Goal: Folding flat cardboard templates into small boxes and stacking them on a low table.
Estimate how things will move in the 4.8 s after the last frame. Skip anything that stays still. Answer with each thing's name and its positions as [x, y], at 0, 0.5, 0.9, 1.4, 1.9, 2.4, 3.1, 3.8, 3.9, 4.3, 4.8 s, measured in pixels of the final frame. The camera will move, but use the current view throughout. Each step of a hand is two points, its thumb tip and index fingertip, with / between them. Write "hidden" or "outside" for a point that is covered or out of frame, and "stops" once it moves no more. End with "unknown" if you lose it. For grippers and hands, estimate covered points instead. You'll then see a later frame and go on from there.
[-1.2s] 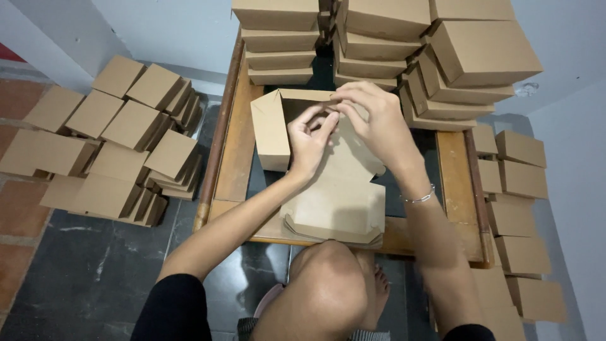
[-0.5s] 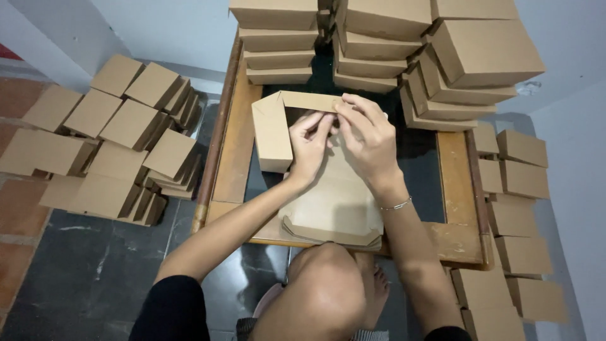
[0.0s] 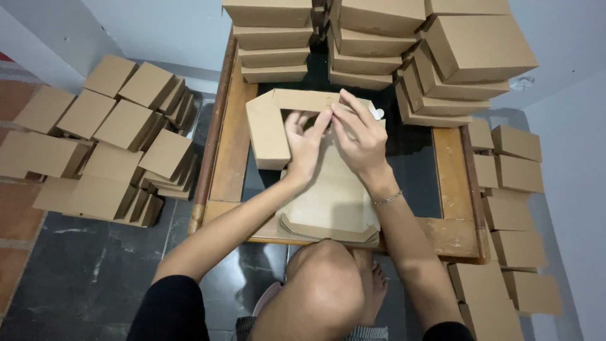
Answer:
brown cardboard clamshell box: [294, 116] [292, 105] [293, 102] [297, 98] [298, 98] [297, 100] [304, 128] [323, 139] [325, 142] [327, 114] [336, 112]
left hand: [329, 115]/[314, 97] [325, 110]/[325, 112] [329, 106]/[327, 115] [332, 107]/[331, 112] [337, 107]/[337, 108] [342, 114]/[335, 124] [374, 184]/[378, 166] [317, 185]/[338, 95] [317, 197]/[340, 108] [312, 115]/[303, 63] [334, 161]/[326, 87]
right hand: [333, 111]/[332, 103] [325, 119]/[341, 101] [326, 120]/[345, 102] [326, 119]/[341, 104] [330, 118]/[342, 104] [327, 120]/[337, 107] [342, 124]/[342, 124] [346, 127]/[342, 126] [347, 125]/[344, 124] [379, 121]/[361, 87] [330, 161]/[349, 107]

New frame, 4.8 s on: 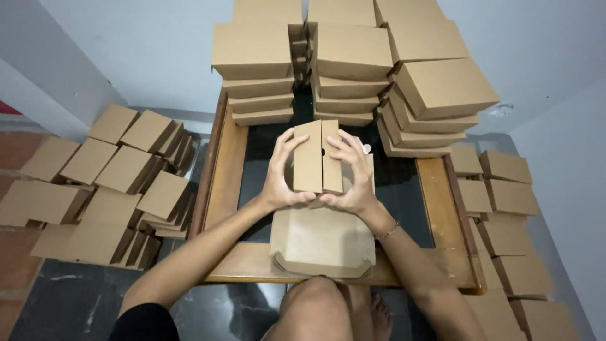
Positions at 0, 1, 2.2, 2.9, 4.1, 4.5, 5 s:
brown cardboard clamshell box: [317, 157] [317, 172] [321, 172] [318, 171] [312, 182] [311, 165] [324, 147]
left hand: [318, 202]/[308, 135] [319, 214]/[321, 159] [323, 199]/[323, 175] [321, 182]/[319, 164] [303, 154]/[302, 146] [292, 143]/[290, 130] [315, 162]/[289, 135]
right hand: [313, 203]/[328, 152] [318, 226]/[323, 155] [343, 204]/[333, 148] [338, 203]/[334, 147] [317, 219]/[315, 158] [325, 182]/[323, 145] [325, 167]/[354, 123]

